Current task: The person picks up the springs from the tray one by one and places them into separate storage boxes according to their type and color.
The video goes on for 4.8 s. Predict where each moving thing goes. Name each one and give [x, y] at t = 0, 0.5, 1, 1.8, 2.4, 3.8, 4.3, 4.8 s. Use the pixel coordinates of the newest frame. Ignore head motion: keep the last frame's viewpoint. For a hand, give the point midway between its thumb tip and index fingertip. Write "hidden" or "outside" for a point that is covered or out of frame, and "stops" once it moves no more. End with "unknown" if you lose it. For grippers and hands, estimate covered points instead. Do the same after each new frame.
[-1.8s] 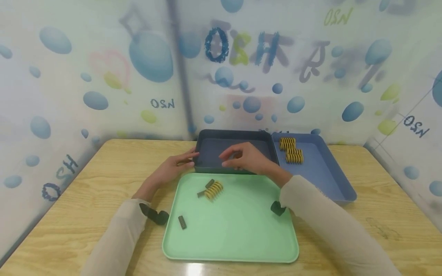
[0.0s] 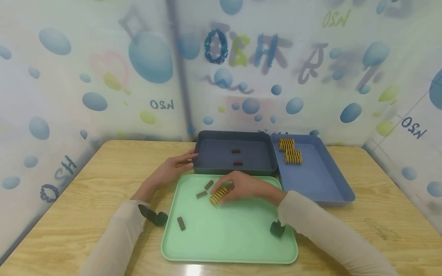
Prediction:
large yellow spring: [219, 195] [220, 197] [220, 196] [223, 185] [246, 168] [301, 159] [300, 166] [299, 171]
right hand: [212, 199] [214, 199] [216, 198] [220, 187] [243, 169] [297, 159] [296, 166] [294, 172]

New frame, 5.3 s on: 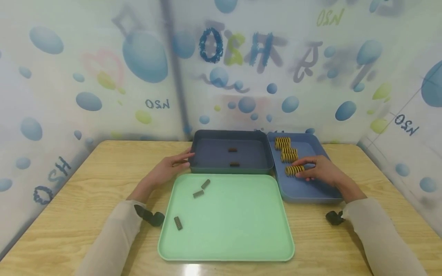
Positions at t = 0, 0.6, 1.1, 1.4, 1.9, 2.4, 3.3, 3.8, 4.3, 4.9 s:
right hand: [290, 171] [291, 170] [291, 170] [292, 169] [292, 169] [293, 168] [267, 157] [241, 159] [213, 165] [192, 188]

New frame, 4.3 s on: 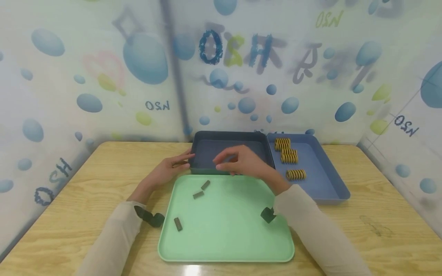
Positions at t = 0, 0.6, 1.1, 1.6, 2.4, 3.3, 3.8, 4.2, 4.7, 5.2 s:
small brown spring: [198, 195] [198, 195] [198, 195] [198, 195] [197, 198] [202, 162] [207, 152] stops
right hand: [213, 166] [192, 189] [189, 198] [192, 198] [192, 201] [197, 164] [201, 153] stops

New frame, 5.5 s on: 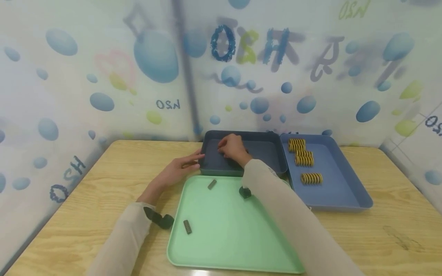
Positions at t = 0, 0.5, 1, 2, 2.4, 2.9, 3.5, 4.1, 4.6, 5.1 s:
small brown spring: [212, 184] [212, 184] [212, 184] [212, 184] [212, 184] [212, 184] [212, 184] [212, 184] [215, 187] [221, 191]
right hand: [214, 149] [217, 148] [217, 148] [218, 142] [218, 143] [210, 166] [206, 184] [205, 187] [208, 191] [213, 194]

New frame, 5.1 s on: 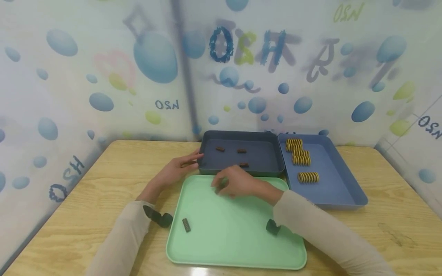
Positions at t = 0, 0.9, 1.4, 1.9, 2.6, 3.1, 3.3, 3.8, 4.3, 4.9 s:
small brown spring: [219, 189] [224, 195] [225, 196] [225, 196] [229, 179] [242, 158] [243, 153] [243, 149] [243, 149] [243, 153]
right hand: [211, 193] [220, 198] [221, 198] [222, 198] [226, 181] [237, 159] [238, 155] stops

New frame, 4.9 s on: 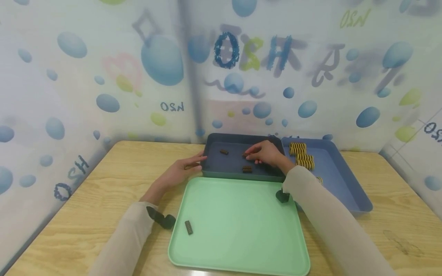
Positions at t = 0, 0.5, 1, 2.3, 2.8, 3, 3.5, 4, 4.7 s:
small brown spring: [247, 156] [246, 157] [245, 157] [246, 156] [246, 157] [246, 157] [246, 158] [247, 166] hidden
right hand: [242, 156] [241, 158] [241, 158] [241, 158] [241, 158] [241, 158] [241, 157] [244, 149] [228, 164]

